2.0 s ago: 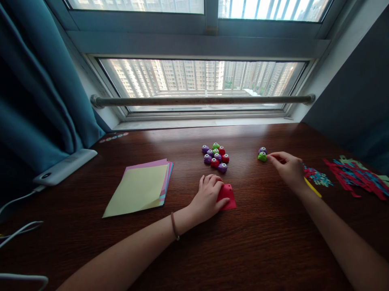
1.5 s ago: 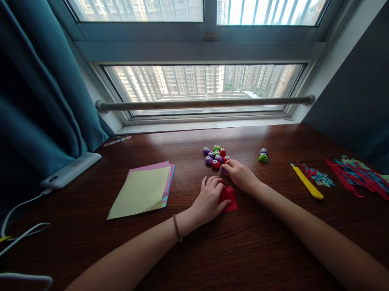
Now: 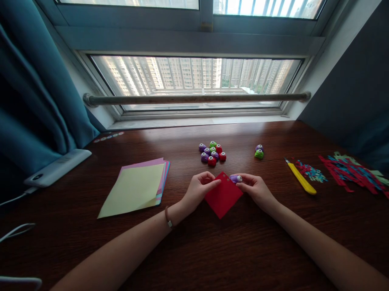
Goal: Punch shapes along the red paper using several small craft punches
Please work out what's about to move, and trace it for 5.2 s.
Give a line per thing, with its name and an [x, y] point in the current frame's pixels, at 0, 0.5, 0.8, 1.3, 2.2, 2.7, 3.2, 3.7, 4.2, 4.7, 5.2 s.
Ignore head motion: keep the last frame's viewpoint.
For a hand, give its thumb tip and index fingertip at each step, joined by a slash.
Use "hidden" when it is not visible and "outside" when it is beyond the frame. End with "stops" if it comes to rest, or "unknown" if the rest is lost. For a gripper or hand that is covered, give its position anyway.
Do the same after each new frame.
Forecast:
red paper square: [223, 196] [221, 197] [220, 198] [220, 198] [219, 198] [217, 199] [221, 197] [209, 197] stops
purple craft punch: [236, 179] [235, 181] [235, 182] [235, 182] [231, 189] [228, 194] [229, 194] [230, 196] stops
left hand: [222, 181]/[215, 183] [223, 183]/[217, 183] [222, 182]/[216, 183] [222, 182]/[216, 182] [220, 182]/[216, 184] [221, 185]/[216, 187] [226, 204]/[221, 186] [223, 208]/[220, 188] [224, 210]/[220, 188] [242, 227]/[237, 190] [248, 240]/[240, 196]
right hand: [236, 185]/[232, 176] [237, 185]/[233, 177] [236, 186]/[233, 179] [236, 185]/[234, 179] [233, 195]/[229, 183] [231, 196]/[230, 191] [233, 200]/[229, 191] [235, 201]/[231, 193] [233, 203]/[231, 194] [236, 196]/[231, 185] [236, 188]/[231, 183]

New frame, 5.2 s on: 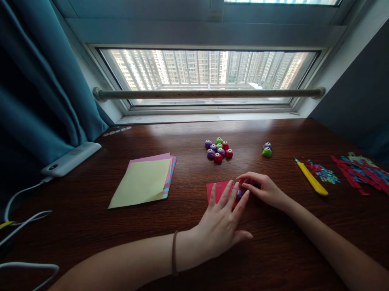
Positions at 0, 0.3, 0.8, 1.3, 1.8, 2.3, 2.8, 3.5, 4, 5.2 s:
purple craft punch: [239, 194] [239, 194] [239, 194] hidden hidden hidden hidden [245, 184] [262, 158] [263, 158]
left hand: [255, 238]/[248, 193] [254, 236]/[248, 194] [257, 238]/[249, 192] [257, 247]/[255, 199] [258, 245]/[251, 196] [259, 243]/[251, 195] [254, 239]/[248, 194] [233, 202]/[234, 179] unknown
right hand: [243, 185]/[238, 180] [244, 184]/[239, 180] [246, 170]/[240, 167] [232, 167]/[229, 157] [230, 169]/[226, 161] [229, 170]/[225, 164] [237, 171]/[234, 166] [248, 188]/[242, 172] [261, 160]/[265, 156] [240, 191]/[242, 192]

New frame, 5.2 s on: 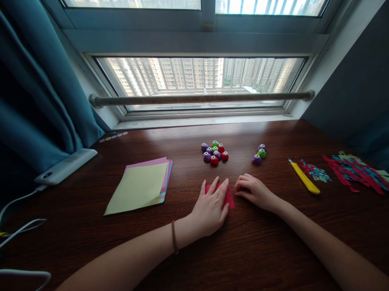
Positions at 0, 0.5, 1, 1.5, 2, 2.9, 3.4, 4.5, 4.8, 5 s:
red craft punch: [225, 156] [225, 156] [225, 156] [225, 156] [225, 156] [237, 172] [239, 174] [234, 190] stops
left hand: [228, 205]/[230, 182] [227, 205]/[230, 182] [227, 205]/[230, 182] [228, 205]/[230, 183] [231, 206]/[231, 185] [235, 211]/[229, 183] [231, 200]/[229, 184] [230, 199]/[225, 179] [232, 201]/[224, 176] [234, 203]/[224, 177]
right hand: [236, 193]/[238, 194] [262, 162]/[262, 163] [314, 155]/[314, 154] [314, 154]/[315, 151] [239, 160]/[243, 167] [239, 167]/[236, 167] [241, 181]/[236, 169] [233, 196]/[233, 189] [232, 196]/[234, 191] [233, 198]/[233, 192]

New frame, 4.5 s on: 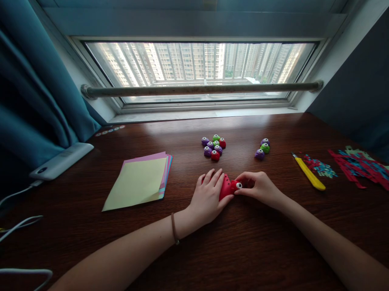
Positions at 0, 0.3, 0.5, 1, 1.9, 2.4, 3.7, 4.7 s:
red paper square: [226, 188] [225, 188] [225, 188] [225, 190] [223, 183] [219, 177] [224, 184] [218, 181]
red craft punch: [236, 186] [236, 187] [235, 188] [234, 188] [235, 181] [236, 178] [233, 188] [235, 189]
left hand: [232, 196]/[227, 175] [234, 197]/[225, 172] [235, 199]/[225, 173] [237, 202]/[225, 173] [221, 194]/[226, 183] [224, 188]/[229, 189] [232, 201]/[229, 185] [245, 219]/[237, 178]
right hand: [235, 192]/[235, 185] [235, 192]/[236, 187] [235, 194]/[235, 189] [236, 196]/[234, 187] [236, 188]/[235, 182] [240, 185]/[236, 176] [237, 192]/[232, 185] [241, 188]/[237, 173]

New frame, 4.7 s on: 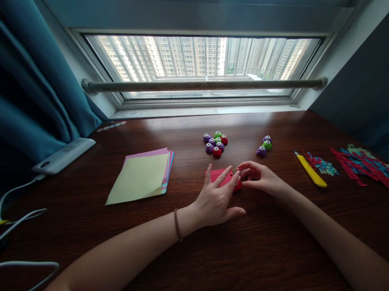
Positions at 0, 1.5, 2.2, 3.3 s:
red paper square: [220, 177] [220, 177] [220, 177] [223, 185]
left hand: [247, 214]/[240, 174] [245, 215]/[237, 176] [239, 211]/[239, 177] [224, 191]/[223, 172]
right hand: [243, 184]/[239, 170] [234, 161]/[232, 152] [238, 168]/[235, 162] [245, 180]/[245, 179]

